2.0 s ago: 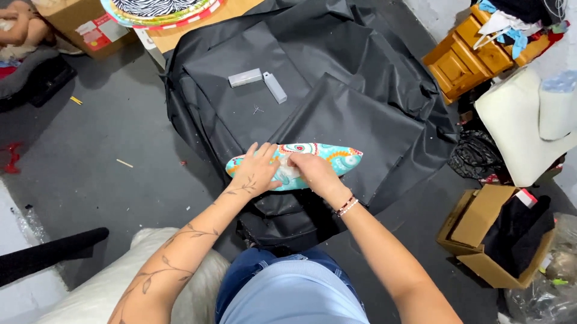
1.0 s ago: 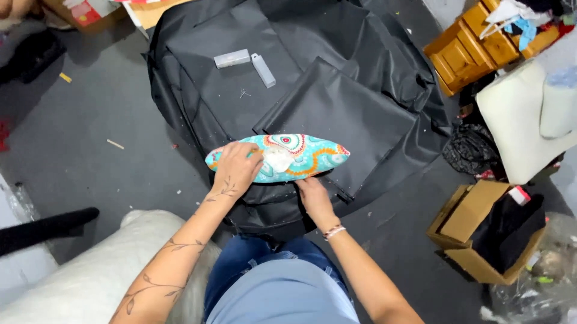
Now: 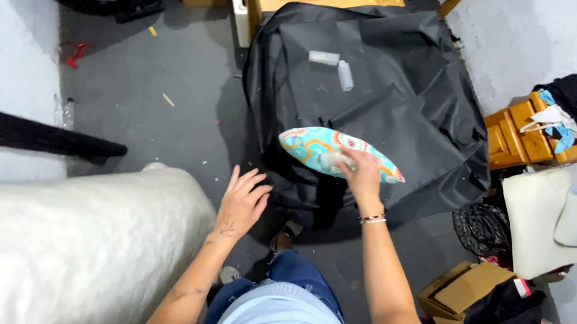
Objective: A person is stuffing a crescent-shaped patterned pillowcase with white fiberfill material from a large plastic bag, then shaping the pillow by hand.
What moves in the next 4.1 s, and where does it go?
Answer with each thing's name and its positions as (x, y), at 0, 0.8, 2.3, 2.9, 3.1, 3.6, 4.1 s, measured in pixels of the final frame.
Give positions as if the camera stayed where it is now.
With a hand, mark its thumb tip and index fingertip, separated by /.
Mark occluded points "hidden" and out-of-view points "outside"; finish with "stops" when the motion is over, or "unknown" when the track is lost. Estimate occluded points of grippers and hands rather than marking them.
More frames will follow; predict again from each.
turquoise patterned crescent pillow: (337, 155) outside stops
left hand: (267, 196)/(270, 190) (162, 320)/(160, 312) unknown
right hand: (338, 162)/(341, 151) (25, 287)/(22, 287) unknown

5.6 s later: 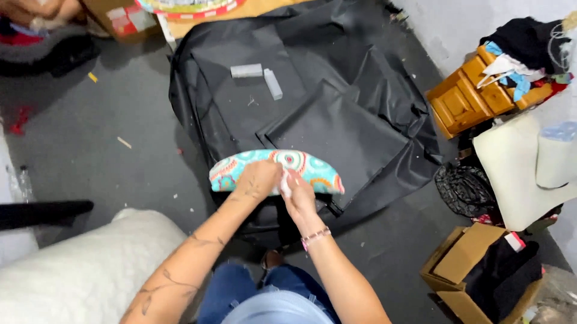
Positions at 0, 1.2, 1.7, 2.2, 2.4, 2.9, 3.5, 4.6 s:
turquoise patterned crescent pillow: (279, 168) (268, 181) (257, 171) (266, 172) (269, 173) (267, 158) (261, 146) (260, 159)
left hand: (276, 175)/(276, 176) (234, 150)/(234, 163) (238, 159)/(259, 177) (261, 154)/(267, 156) (261, 153)/(267, 157) (263, 147)/(263, 152) (256, 181)/(243, 140) (260, 166)/(257, 166)
right hand: (289, 177)/(290, 171) (263, 187)/(271, 189) (255, 181)/(262, 182) (263, 182)/(264, 182) (272, 191)/(270, 191) (275, 165)/(278, 166) (257, 163)/(249, 156) (286, 144)/(276, 136)

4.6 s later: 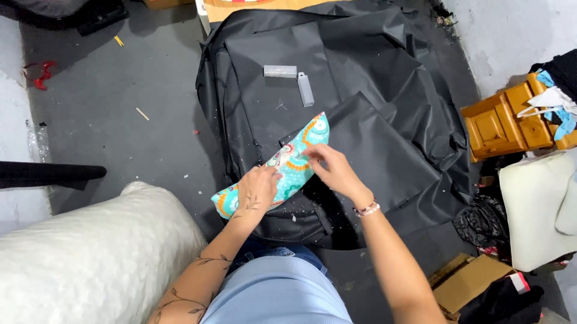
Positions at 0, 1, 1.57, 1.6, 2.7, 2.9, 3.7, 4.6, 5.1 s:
turquoise patterned crescent pillow: (281, 171) (277, 166) (282, 166) (283, 166) (282, 171) (283, 171) (283, 169) (287, 175) (281, 192)
left hand: (279, 176)/(276, 175) (266, 154)/(265, 146) (279, 173)/(281, 172) (279, 174)/(280, 173) (275, 187)/(265, 171) (274, 188)/(264, 170) (280, 188)/(277, 172) (287, 169)/(286, 168) (286, 168)/(278, 167)
right hand: (312, 164)/(303, 154) (294, 227)/(293, 220) (287, 169)/(286, 169) (287, 169)/(285, 170) (282, 195)/(298, 177) (283, 196)/(298, 177) (282, 187)/(287, 174) (290, 178)/(295, 162) (294, 172)/(294, 174)

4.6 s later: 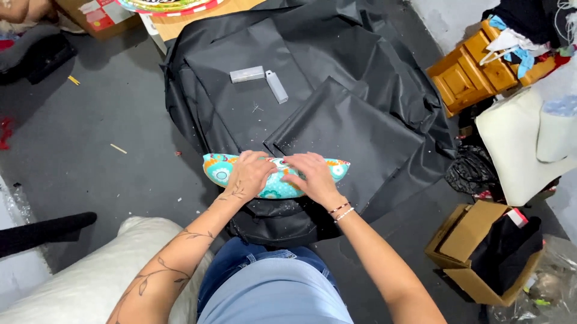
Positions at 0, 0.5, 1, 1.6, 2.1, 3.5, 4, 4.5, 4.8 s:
turquoise patterned crescent pillow: (278, 176) (276, 193) (275, 189) (283, 160) (291, 163) (305, 181) (292, 170) (292, 189) (285, 190)
left hand: (276, 170)/(274, 169) (274, 169)/(266, 170) (285, 158)/(280, 143) (287, 155)/(262, 140) (290, 174)/(279, 168) (285, 204)/(284, 195) (309, 181)/(313, 178) (287, 188)/(284, 187) (284, 195)/(282, 174)
right hand: (281, 178)/(281, 161) (283, 170)/(284, 173) (276, 167)/(277, 156) (304, 140)/(298, 139) (313, 141)/(313, 137) (330, 173)/(334, 171) (309, 214)/(316, 179) (323, 212)/(316, 177) (325, 210)/(317, 177)

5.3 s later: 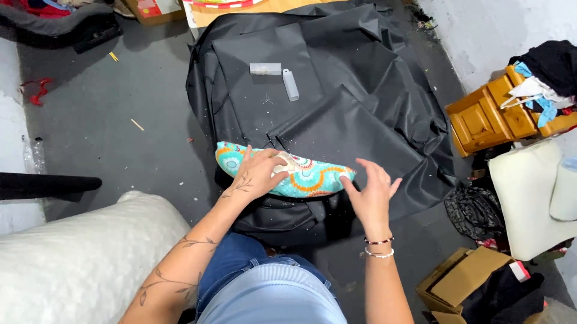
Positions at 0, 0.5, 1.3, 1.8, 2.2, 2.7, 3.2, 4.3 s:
turquoise patterned crescent pillow: (285, 174) (285, 170) (309, 74) stops
left hand: (285, 175)/(285, 166) (274, 173)/(273, 170) (255, 192)/(257, 178) (244, 206)/(246, 195) (142, 214)/(189, 189) outside outside unknown
right hand: (341, 180)/(355, 161) (316, 183)/(343, 156) (312, 109)/(340, 111) (305, 134)/(343, 120) (153, 248)/(134, 218) outside outside unknown

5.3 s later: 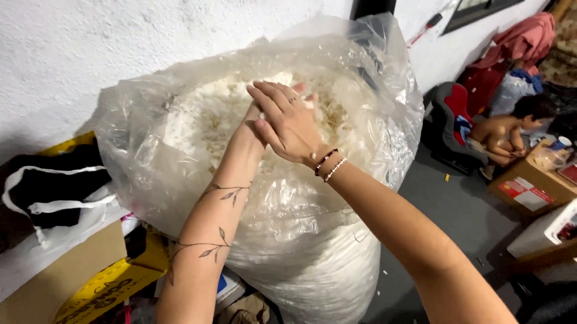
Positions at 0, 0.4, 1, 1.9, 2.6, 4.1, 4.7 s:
handful of white fiberfill: (262, 115) hidden hidden (559, 245) outside hidden hidden
left hand: (260, 89)/(281, 103) (250, 84)/(290, 103) (246, 84)/(278, 120) (511, 234)/(515, 211) outside outside outside
right hand: (258, 121)/(249, 91) (269, 123)/(259, 97) (269, 112)/(280, 108) (565, 225)/(558, 243) outside outside outside

